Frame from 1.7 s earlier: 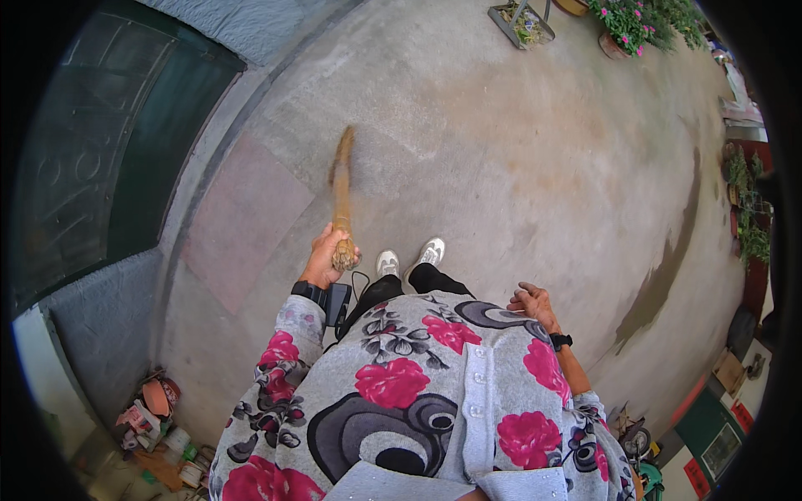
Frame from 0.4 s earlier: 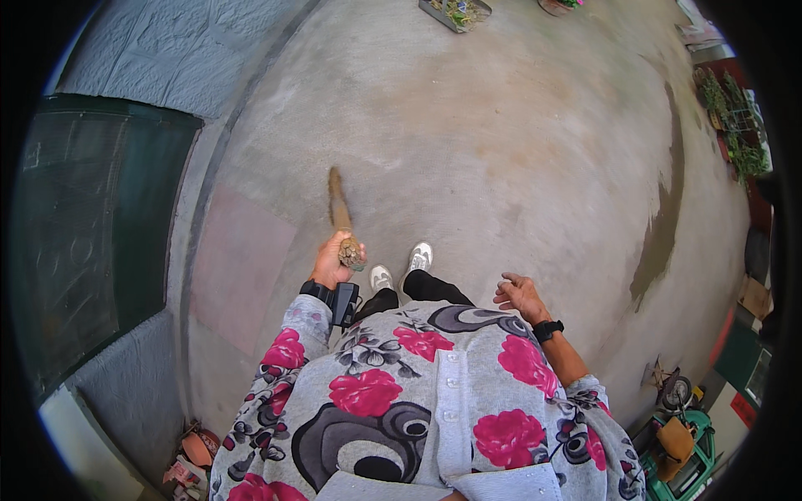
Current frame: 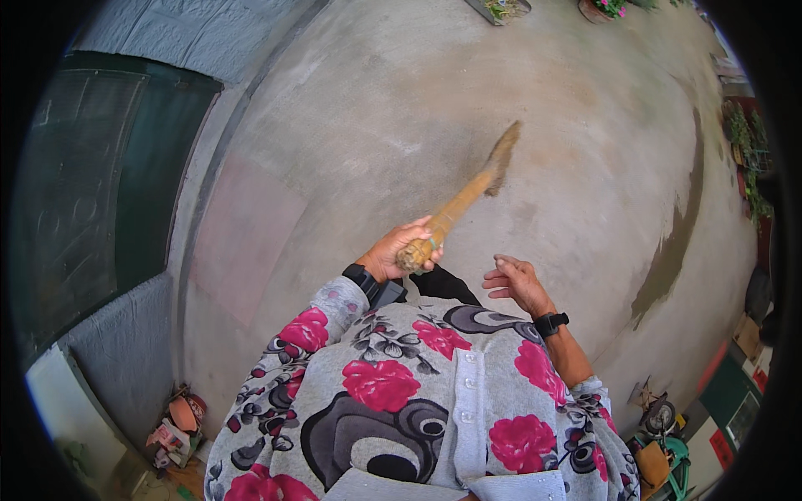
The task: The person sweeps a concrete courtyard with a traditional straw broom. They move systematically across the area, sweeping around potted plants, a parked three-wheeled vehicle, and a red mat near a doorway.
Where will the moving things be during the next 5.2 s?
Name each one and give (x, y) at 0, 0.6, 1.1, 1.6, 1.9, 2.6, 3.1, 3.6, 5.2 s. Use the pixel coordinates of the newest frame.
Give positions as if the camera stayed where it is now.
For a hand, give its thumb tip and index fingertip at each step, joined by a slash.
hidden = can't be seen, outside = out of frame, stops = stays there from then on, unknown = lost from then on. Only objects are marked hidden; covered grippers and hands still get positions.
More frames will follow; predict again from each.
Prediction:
straw broom: (466, 198) (457, 214) (539, 200) (538, 314) (498, 337) (567, 231) (535, 321) (584, 249) (560, 358)
left hand: (432, 233)/(442, 222) (326, 284)/(324, 276) (320, 292)/(318, 285) (331, 243)/(328, 232) (341, 204)/(341, 194) (360, 127)/(359, 122) (370, 115)/(374, 110) (442, 108)/(440, 108) (567, 151)/(565, 147)
right hand: (500, 264)/(494, 262) (485, 270)/(476, 260) (543, 243)/(541, 233) (532, 355)/(528, 346) (506, 343)/(502, 340) (555, 284)/(550, 274) (534, 326)/(531, 326) (565, 264)/(564, 261) (549, 357)/(546, 357)

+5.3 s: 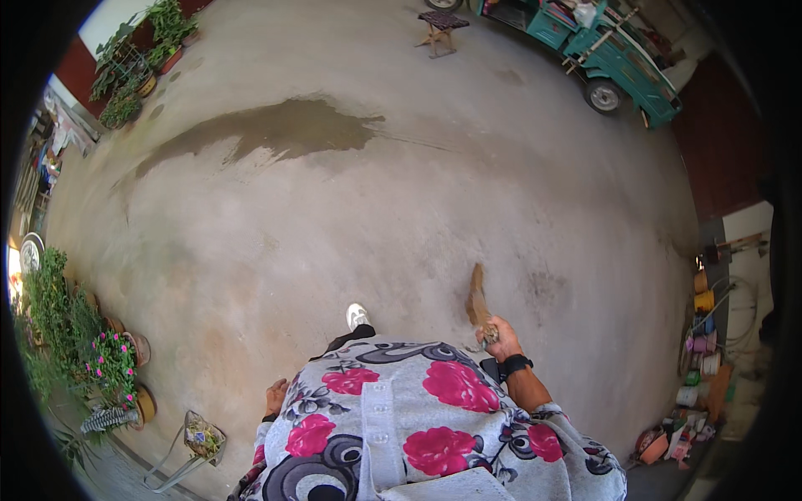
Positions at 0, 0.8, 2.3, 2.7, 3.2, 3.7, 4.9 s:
straw broom: (479, 306) (450, 178) (434, 152) (428, 108) (439, 81) (400, 42) (424, 41)
left hand: (290, 387)/(287, 382) (281, 370)/(279, 365) (295, 264)/(293, 264) (301, 193)/(298, 197) (296, 170)/(291, 178) (331, 149)/(331, 160) (326, 119)/(319, 132)
right hand: (487, 319)/(487, 319) (455, 202)/(457, 204) (465, 163)/(461, 166) (456, 115)/(454, 118) (458, 75)/(455, 81) (401, 46)/(404, 47) (425, 38)/(426, 41)

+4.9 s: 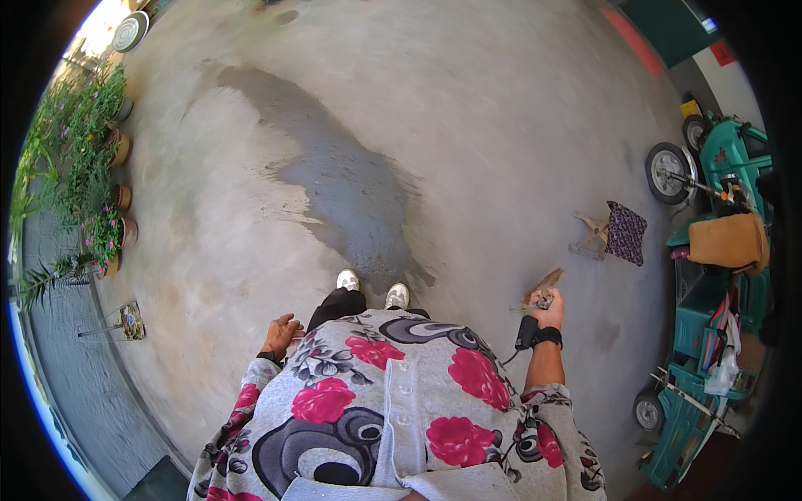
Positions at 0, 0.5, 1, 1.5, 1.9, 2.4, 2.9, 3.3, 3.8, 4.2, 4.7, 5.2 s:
straw broom: (544, 288) (495, 218) (561, 174) (546, 135) (488, 84) (534, 109) (496, 79) (468, 88) (331, 102) (354, 78) (383, 60) (308, 75)
left hand: (297, 323)/(293, 312) (321, 283)/(320, 275) (367, 192)/(361, 192) (368, 205)/(366, 205) (404, 176)/(390, 179) (409, 202)/(395, 200) (499, 98)/(507, 111) (454, 94)/(462, 101) (343, 103)/(344, 108) (377, 81)/(374, 85) (366, 71)/(381, 75) (333, 71)/(331, 74)
right hand: (549, 287)/(545, 290) (507, 245)/(506, 244) (576, 201)/(574, 202) (530, 147)/(533, 148) (536, 107)/(522, 110) (562, 128)/(557, 131) (517, 84)/(509, 88) (551, 108)/(553, 108) (538, 114)/(536, 115) (534, 112)/(533, 110) (520, 88)/(520, 90) (495, 70)/(496, 75)

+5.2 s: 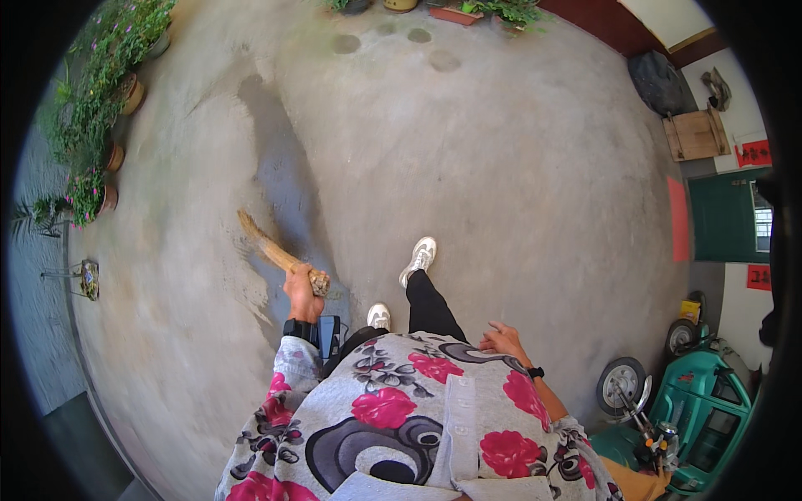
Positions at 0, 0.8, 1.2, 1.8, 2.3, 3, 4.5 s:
straw broom: (278, 256) (451, 170) (336, 132) (527, 93) (528, 141) (547, 111) (591, 196)
left hand: (307, 264)/(305, 263) (414, 176)/(428, 187) (360, 146)/(357, 151) (482, 94)/(481, 101) (328, 168)/(324, 173) (374, 124)/(370, 129) (401, 119)/(397, 123)
right hand: (487, 333)/(489, 323) (521, 255)/(518, 253) (511, 208)/(506, 208) (508, 107)/(509, 111) (504, 143)/(505, 145) (555, 132)/(551, 133) (592, 205)/(590, 205)

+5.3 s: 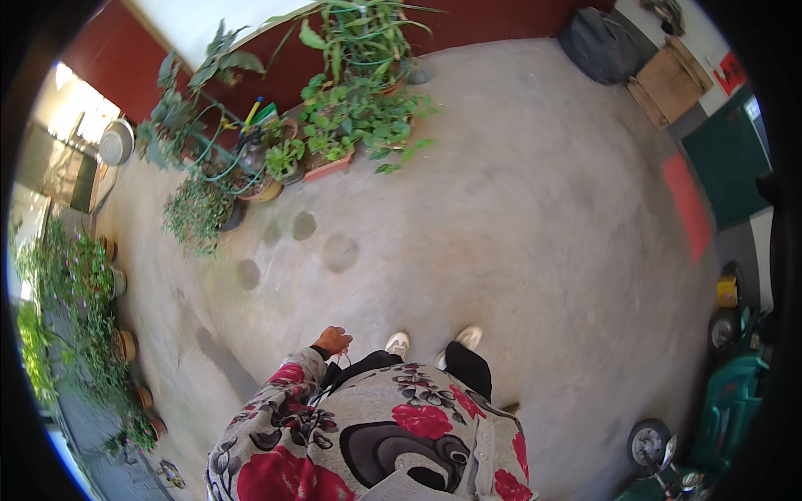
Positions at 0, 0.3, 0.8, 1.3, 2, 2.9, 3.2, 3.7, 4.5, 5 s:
straw broom: (511, 408) (529, 402) (572, 374) (633, 311) (626, 221) (637, 225) (615, 215) (650, 263) (665, 241) (674, 316)
left hand: (349, 337)/(348, 339) (396, 308)/(394, 310) (453, 266)/(445, 267) (494, 218)/(490, 220) (455, 215)/(453, 211) (471, 209)/(469, 207) (498, 204)/(494, 200) (521, 202)/(517, 199) (578, 185)/(575, 183) (594, 189)/(591, 187)
right hand: (505, 450)/(504, 453) (517, 436)/(515, 438) (590, 388)/(582, 385) (642, 336)/(633, 334) (612, 228)/(612, 229) (625, 236)/(623, 236) (621, 247)/(617, 242) (649, 280)/(645, 284) (669, 272)/(661, 273) (670, 323)/(666, 324)

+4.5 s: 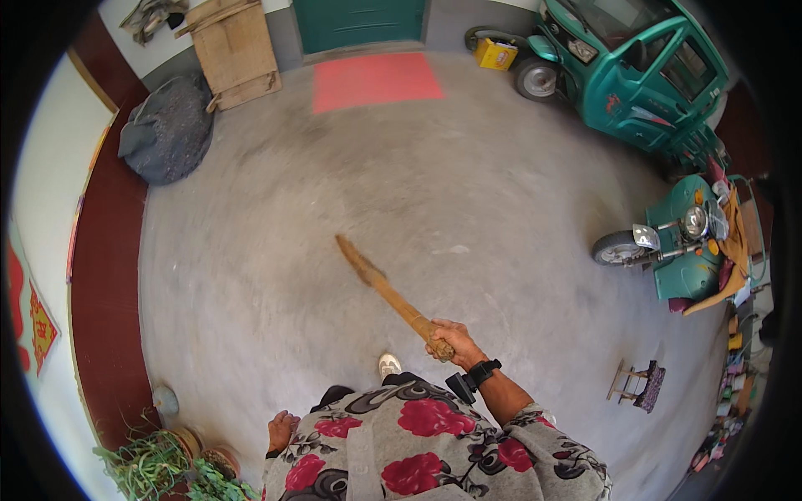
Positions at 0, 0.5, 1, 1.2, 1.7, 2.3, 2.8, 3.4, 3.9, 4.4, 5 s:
straw broom: (392, 296) (502, 298) (524, 294) (535, 261) (575, 184) (535, 142) (600, 158) (555, 100) (555, 99) (500, 79) (531, 61)
left hand: (292, 419)/(289, 411) (299, 363)/(296, 362) (345, 245)/(342, 247) (353, 228)/(351, 231) (380, 181)/(377, 186) (424, 154)/(421, 153) (476, 123)/(473, 128) (480, 123)/(481, 127) (505, 148)/(501, 154) (488, 121)/(484, 125) (478, 170)/(476, 171)
right hand: (437, 333)/(434, 320) (507, 324)/(505, 323) (539, 311)/(532, 311) (550, 285)/(544, 287) (565, 197)/(564, 200) (554, 164)/(550, 169) (604, 165)/(602, 168) (588, 117)/(581, 118) (554, 108)/(558, 110) (533, 82)/(526, 86) (541, 63)/(541, 66)

